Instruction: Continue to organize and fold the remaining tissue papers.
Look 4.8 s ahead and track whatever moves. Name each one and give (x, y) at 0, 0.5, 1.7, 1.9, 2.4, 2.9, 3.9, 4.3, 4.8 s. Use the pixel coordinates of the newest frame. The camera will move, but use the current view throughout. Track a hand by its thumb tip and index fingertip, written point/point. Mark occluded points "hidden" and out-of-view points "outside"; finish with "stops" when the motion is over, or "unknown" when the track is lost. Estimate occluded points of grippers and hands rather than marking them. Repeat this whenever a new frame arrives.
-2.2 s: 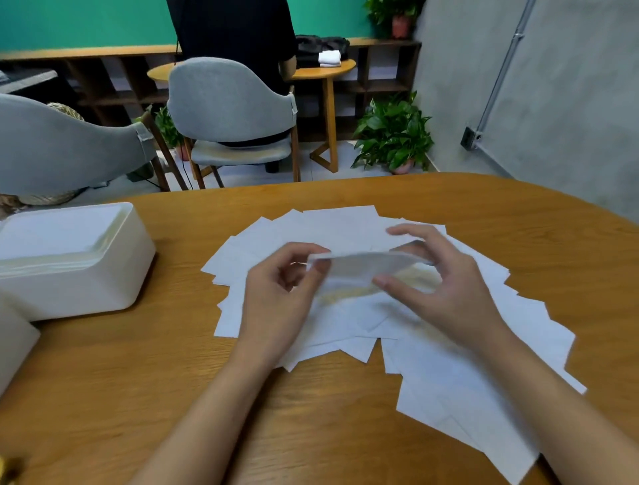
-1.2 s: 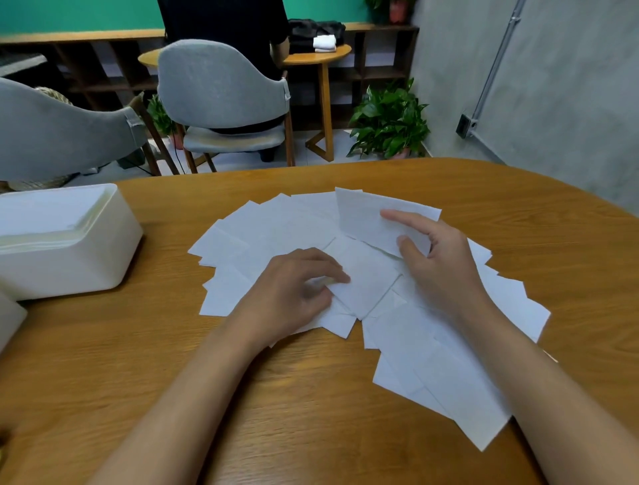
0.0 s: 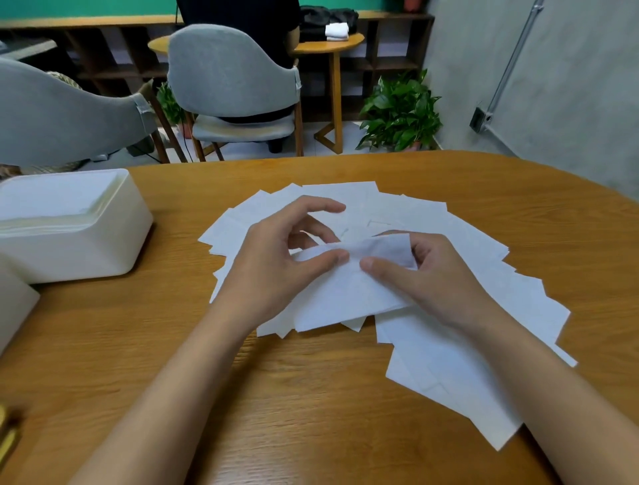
stack of white tissues: (351, 284) (392, 244) (360, 275) (358, 268) (390, 246) (390, 242) (371, 250) (410, 228) (391, 234)
white tissue sheet: hidden hidden hidden hidden hidden hidden hidden (332, 224) (356, 227)
left hand: (345, 253)/(340, 208) (370, 299)/(371, 285) (347, 256)/(342, 229) (334, 244)/(331, 235) (299, 229)/(285, 210) (293, 219)/(295, 215) (360, 206)/(361, 203) (326, 218)/(331, 199) (365, 227)/(373, 195)
right hand: (366, 259)/(361, 245) (426, 234)/(400, 226) (373, 252)/(380, 198) (375, 258)/(369, 216) (413, 240)/(395, 221) (400, 219)/(392, 212) (403, 240)/(384, 231) (436, 229)/(422, 210) (413, 214)/(399, 210)

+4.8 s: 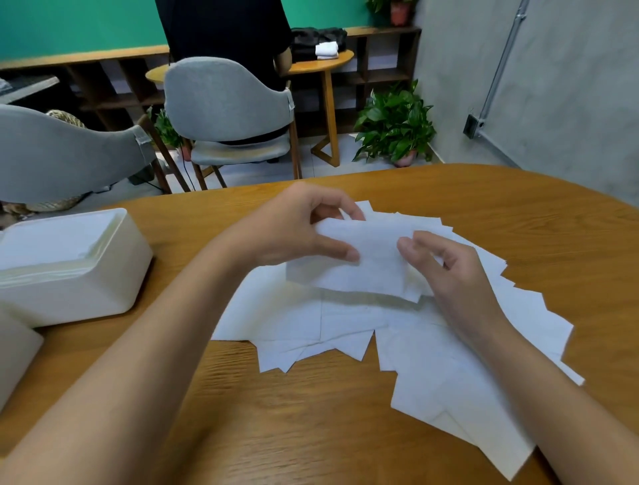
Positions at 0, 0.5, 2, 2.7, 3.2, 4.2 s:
stack of white tissues: (384, 262) (375, 271) (351, 295) (398, 250) (365, 278) (389, 253)
white tissue sheet: hidden hidden hidden (305, 300) (362, 272) hidden
left hand: (358, 257)/(364, 224) (369, 249)/(366, 230) (364, 265)/(356, 247) (314, 279)/(310, 275) (371, 260)/(369, 238) (329, 317)/(326, 291)
right hand: (405, 242)/(392, 237) (387, 259)/(404, 207) (364, 280)/(357, 247) (423, 249)/(396, 239) (396, 242)/(370, 227) (412, 254)/(392, 235)

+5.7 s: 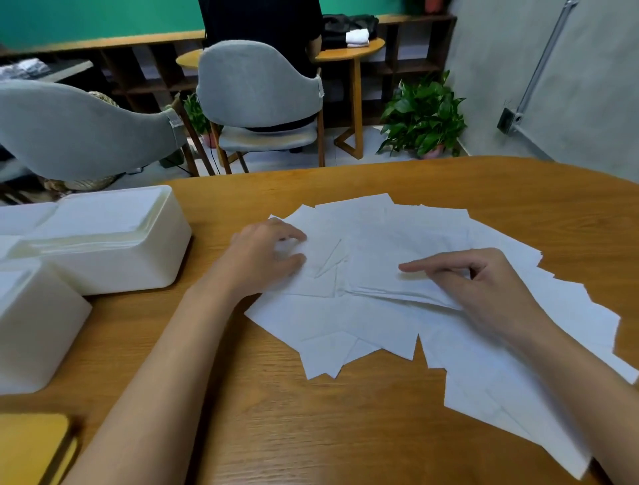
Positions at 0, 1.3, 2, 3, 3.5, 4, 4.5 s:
stack of white tissues: (407, 265) (409, 262) (421, 256) (388, 276) (401, 263) (402, 265) (366, 286)
white tissue sheet: (305, 270) (313, 267) (322, 264) hidden hidden hidden hidden
white tissue sheet: hidden (290, 310) (290, 310) (290, 310) (288, 312) (286, 306) (346, 297)
left hand: (303, 254)/(308, 235) (320, 252)/(335, 238) (333, 239)/(333, 237) (385, 244)/(378, 222) (305, 289)/(302, 270) (298, 274)/(293, 268) (352, 249)/(347, 244)
right hand: (434, 270)/(410, 269) (434, 262)/(413, 251) (440, 250)/(439, 197) (417, 271)/(403, 260) (427, 261)/(408, 246) (424, 263)/(405, 248) (406, 236)/(384, 205)

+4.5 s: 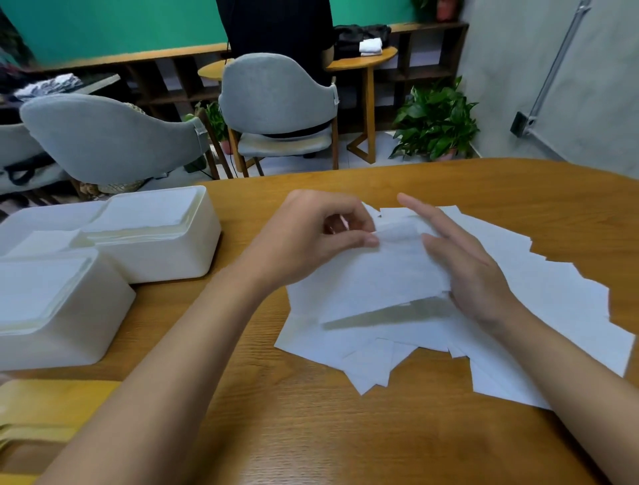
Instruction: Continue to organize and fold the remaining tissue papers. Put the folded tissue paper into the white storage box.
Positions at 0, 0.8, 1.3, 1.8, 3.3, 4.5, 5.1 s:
stack of white tissues: (384, 272) (362, 277) (368, 276) (363, 278) (55, 245) (89, 245) (50, 243)
left hand: (372, 238)/(368, 234) (352, 284)/(319, 220) (358, 272)/(328, 218) (352, 277)/(314, 218) outside (24, 245)/(39, 235) (170, 221)/(175, 202)
right hand: (421, 227)/(400, 199) (361, 292)/(403, 198) (363, 284)/(409, 195) (362, 282)/(401, 196) (31, 252)/(30, 221) (71, 246)/(85, 219) (192, 226)/(193, 206)

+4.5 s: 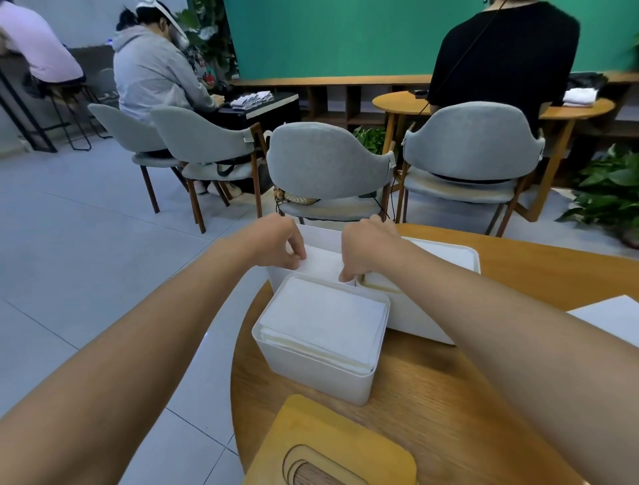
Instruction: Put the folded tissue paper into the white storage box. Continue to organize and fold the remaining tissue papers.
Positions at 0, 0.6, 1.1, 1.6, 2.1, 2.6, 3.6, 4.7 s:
stack of white tissues: (321, 265) (303, 256) stops
stack of white tissues: hidden hidden (622, 376) outside outside outside outside outside
white tissue sheet: hidden hidden outside outside (619, 328) outside hidden hidden
left hand: (298, 260)/(306, 253) (511, 307)/(508, 284) (602, 356)/(601, 328) outside (611, 321)/(587, 296) outside outside outside
right hand: (336, 274)/(349, 250) (533, 319)/(527, 293) outside outside outside outside outside outside

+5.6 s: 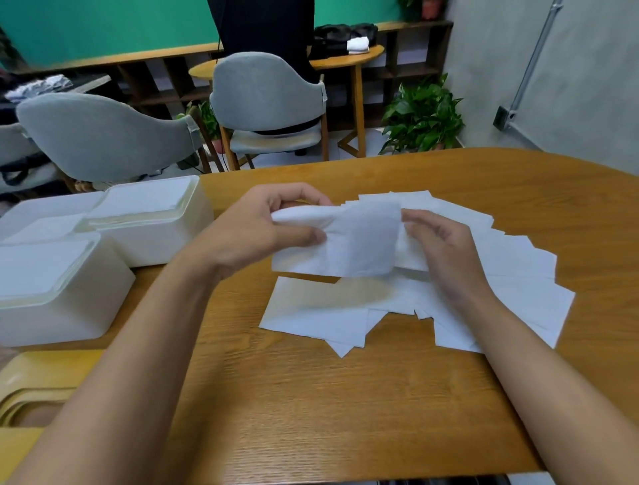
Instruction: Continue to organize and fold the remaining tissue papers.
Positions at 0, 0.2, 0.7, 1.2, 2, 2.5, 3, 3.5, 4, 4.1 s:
stack of white tissues: (407, 245) (381, 238) (385, 249) (385, 239) (394, 249) (396, 245) (389, 258) (379, 249) (388, 250) (387, 248)
white tissue sheet: (337, 240) (363, 236) hidden hidden hidden hidden hidden hidden hidden hidden
white tissue sheet: (315, 311) (315, 311) (315, 311) (333, 271) hidden hidden hidden hidden hidden hidden
white tissue sheet: hidden hidden hidden (340, 322) (342, 323) (322, 278) (372, 242) hidden hidden hidden
left hand: (322, 236)/(329, 216) (349, 235)/(355, 216) (335, 279)/(335, 243) (330, 256)/(328, 252) (361, 284)/(343, 272) (339, 251)/(335, 255) (387, 228)/(386, 207) (372, 228)/(377, 204) (386, 226)/(385, 204) (383, 225)/(383, 212)
right hand: (407, 221)/(391, 212) (423, 198)/(379, 212) (412, 243)/(408, 208) (397, 214)/(379, 225) (428, 238)/(404, 237) (416, 228)/(400, 226) (417, 204)/(380, 227) (401, 227)/(390, 218) (406, 228)/(419, 187) (407, 227)/(417, 191)

